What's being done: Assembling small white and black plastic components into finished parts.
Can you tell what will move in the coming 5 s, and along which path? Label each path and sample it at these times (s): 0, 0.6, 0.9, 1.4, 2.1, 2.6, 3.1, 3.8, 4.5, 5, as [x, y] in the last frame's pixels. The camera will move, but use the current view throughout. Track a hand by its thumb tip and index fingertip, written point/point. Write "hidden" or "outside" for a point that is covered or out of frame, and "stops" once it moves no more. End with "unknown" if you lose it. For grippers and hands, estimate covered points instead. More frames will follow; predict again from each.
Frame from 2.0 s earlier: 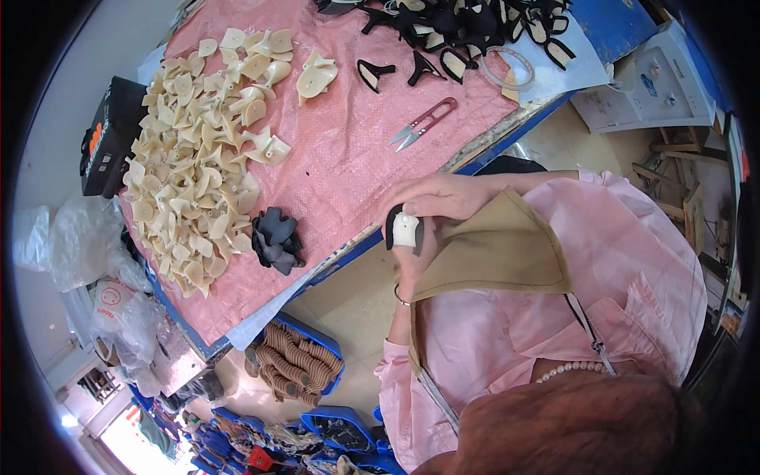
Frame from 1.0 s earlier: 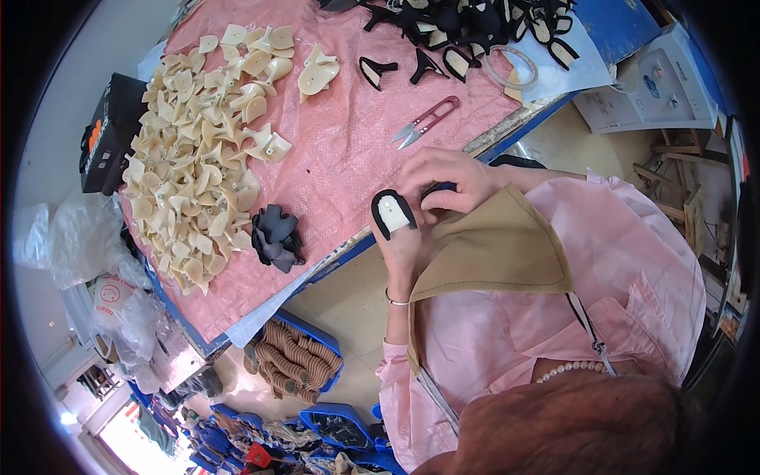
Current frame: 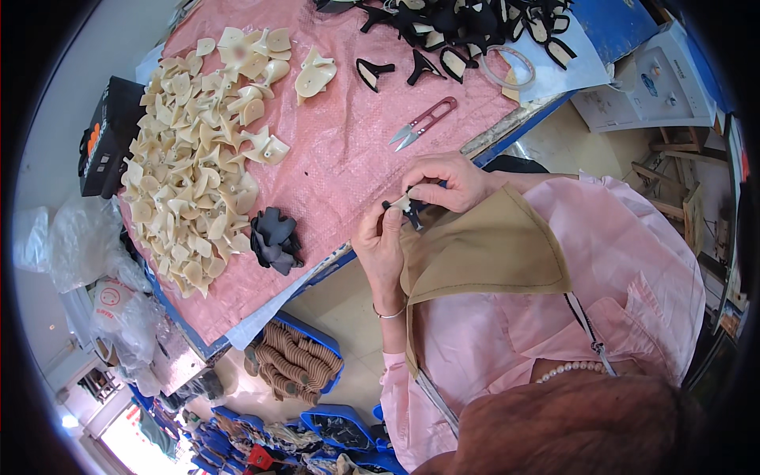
cream heel wrapped in black fabric: [404, 208] [407, 209] [404, 192] [404, 191] [405, 194] [406, 193] [405, 197] [405, 199] [416, 91] hidden
left hand: [395, 207]/[396, 197] [393, 206]/[399, 199] [391, 213]/[380, 199] [420, 216]/[403, 203] [417, 215]/[398, 202] [413, 215]/[399, 204] [412, 215]/[398, 208] [416, 219]/[399, 213] [410, 209]/[396, 196] [405, 208]/[397, 201]
right hand: [417, 193]/[408, 193] [415, 190]/[406, 193] [417, 176]/[410, 175] [418, 183]/[412, 177] [417, 183]/[412, 178] [424, 196]/[418, 187] [423, 195]/[417, 188] [422, 195]/[416, 186] [436, 84]/[430, 75] outside

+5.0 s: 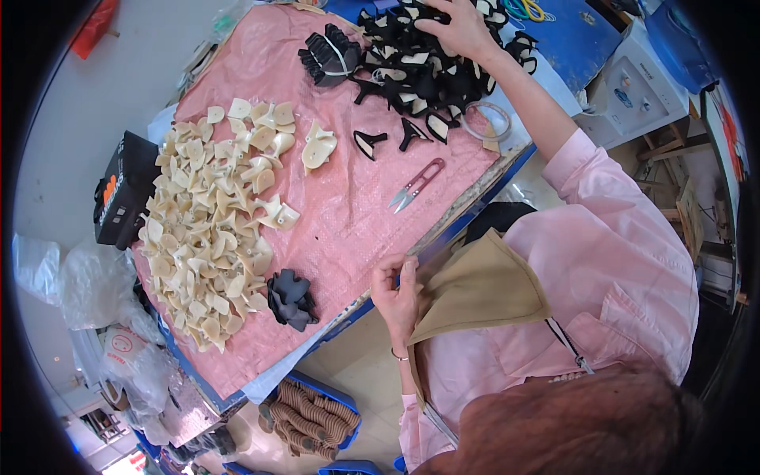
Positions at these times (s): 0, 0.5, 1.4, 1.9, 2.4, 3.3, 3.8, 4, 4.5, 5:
tied bundle of black fabric pieces: [330, 56] [330, 56] [330, 56] [330, 56] [333, 54] [317, 38] stops
pile of black-wrapped heels: [437, 62] [437, 62] [454, 46] [436, 45] [435, 32] [435, 32] [456, 26] [453, 32] stops
left hand: [408, 262]/[401, 256] [414, 249]/[411, 245] [412, 242]/[407, 239] [406, 240]/[402, 235] [420, 242]/[416, 238] [417, 239]/[411, 236] [406, 237]/[401, 234] [404, 236]/[398, 233] stops
right hand: [424, 20]/outside [680, 315]/[695, 338] [406, 54]/[402, 25] [388, 9]/[388, 0] [365, 61]/[350, 46] [361, 142]/[342, 127] [374, 90]/[368, 80] [374, 106]/[363, 86] [443, 162]/[432, 151] [502, 144]/[500, 134]

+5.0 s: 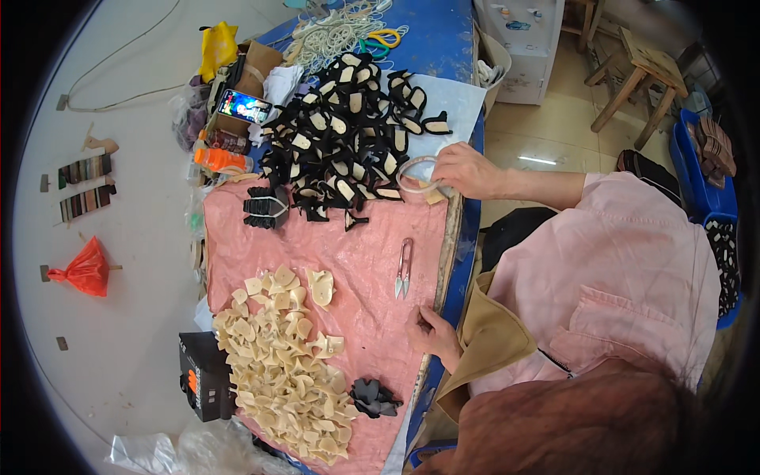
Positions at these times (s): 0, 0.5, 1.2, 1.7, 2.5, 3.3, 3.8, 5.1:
thin tape roll: [419, 176] [420, 62] stops
pile of black-wrapped heels: [344, 134] [344, 134] [345, 128] [337, 125] [340, 114] [327, 115] stops
pile of cream plastic heels: [283, 362] [283, 362] [283, 362] [283, 362] [283, 362] [283, 362] [283, 362] [268, 386]
left hand: [422, 306]/[417, 306] [422, 307]/[417, 307] [425, 306]/[419, 306] [426, 304]/[421, 304] [434, 302]/[427, 304] [430, 298]/[424, 300] [294, 367]/[288, 368] [315, 368]/[294, 365]
right hand: [446, 183]/[438, 178] [426, 69]/[420, 62] [367, 193]/[358, 191] [361, 162]/[355, 166] [324, 193]/[319, 192] [284, 175]/[278, 172] [246, 300]/[236, 293] [317, 313]/[295, 318]

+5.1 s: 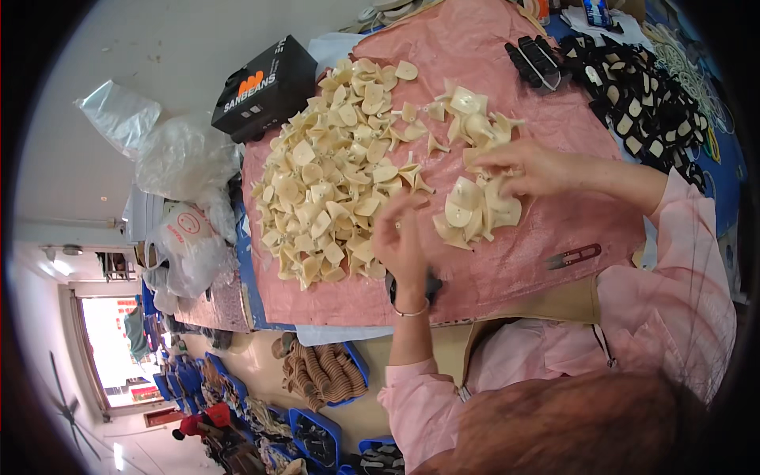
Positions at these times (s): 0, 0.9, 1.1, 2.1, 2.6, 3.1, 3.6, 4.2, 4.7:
pile of cream plastic heels: [350, 176] [360, 179] [353, 185] [355, 185] [374, 172] [376, 171] [379, 166] [390, 174] [389, 173]
left hand: [423, 219]/[405, 191] [422, 184]/[402, 172] [429, 181]/[408, 169] [442, 193]/[444, 179] [316, 67]/[300, 66] [346, 75]/[330, 86] [364, 108]/[358, 102] [350, 89]/[341, 88] [396, 112]/[392, 106]
right hand: [498, 193]/[471, 167] [476, 153]/[470, 147] [463, 140]/[460, 134] [460, 153]/[457, 148] [375, 68]/[384, 67] [362, 84]/[361, 80] [427, 116]/[406, 112] [370, 94]/[368, 82] [445, 121]/[436, 109]

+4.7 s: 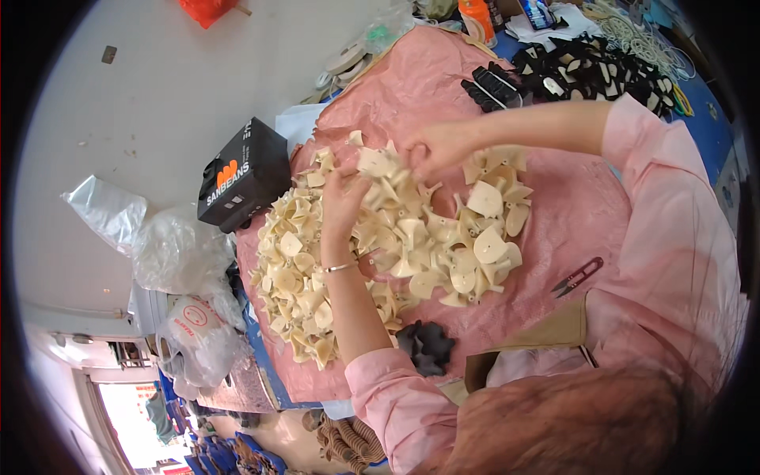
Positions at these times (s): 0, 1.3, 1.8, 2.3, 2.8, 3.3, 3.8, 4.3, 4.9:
red thread snips: [577, 277] [569, 278] [574, 252] [595, 225] stops
pile of cream plastic heels: [380, 237] [422, 280] [422, 280] [422, 280] [422, 280] [422, 280] [387, 266] [384, 245] [385, 239]
dark notched fabric piece: hidden [375, 352] [524, 314] [525, 317] [520, 324] [524, 313] [531, 312] [530, 318] [529, 324]
left hand: [374, 176]/[370, 169] [372, 362]/[371, 360] [528, 336]/[524, 330] [525, 333]/[524, 329] [527, 361]/[520, 348] [513, 316]/[521, 300] [523, 314]/[528, 301] [532, 318]/[537, 304] [523, 323]/[528, 306]
right hand: [424, 176]/[413, 165] [582, 278]/[578, 276] [587, 260]/[585, 253] [547, 327]/[540, 322] [537, 308]/[533, 304] [547, 307]/[541, 297] [495, 257]/[477, 256] [516, 234]/[502, 218] [533, 253]/[522, 234]

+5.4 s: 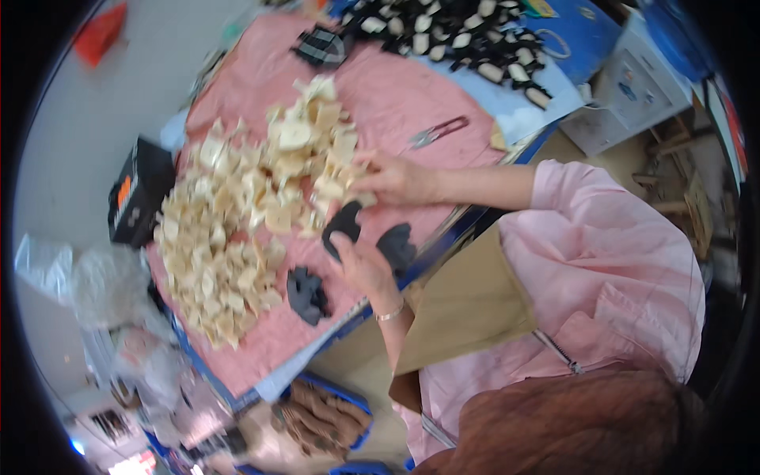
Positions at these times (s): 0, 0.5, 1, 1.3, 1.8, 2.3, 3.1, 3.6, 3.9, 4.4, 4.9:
dark notched fabric piece: [397, 246] [397, 246] [391, 236] [396, 238] [394, 230] [386, 241] stops
dark notched fabric piece: [342, 227] [326, 232] hidden hidden hidden hidden hidden hidden hidden hidden hidden
cream plastic heel: hidden [360, 164] [394, 175] [394, 173] [401, 152] [402, 222] [403, 233] [402, 234] [402, 236] [403, 239] [399, 232]
left hand: [333, 233]/[331, 207] [314, 238]/[321, 219] [379, 240]/[386, 224] [383, 241]/[389, 226] [375, 241]/[382, 220] [370, 249]/[374, 222] [376, 246]/[383, 222] [378, 246]/[383, 220] [379, 247]/[383, 222] [378, 247]/[381, 218] [391, 251]/[388, 225]
right hand: [370, 184]/[355, 182] [372, 164]/[363, 167] [402, 178]/[399, 170] [393, 175]/[392, 176] [401, 153]/[390, 159] [409, 226]/[393, 216] [414, 232]/[403, 229] stops

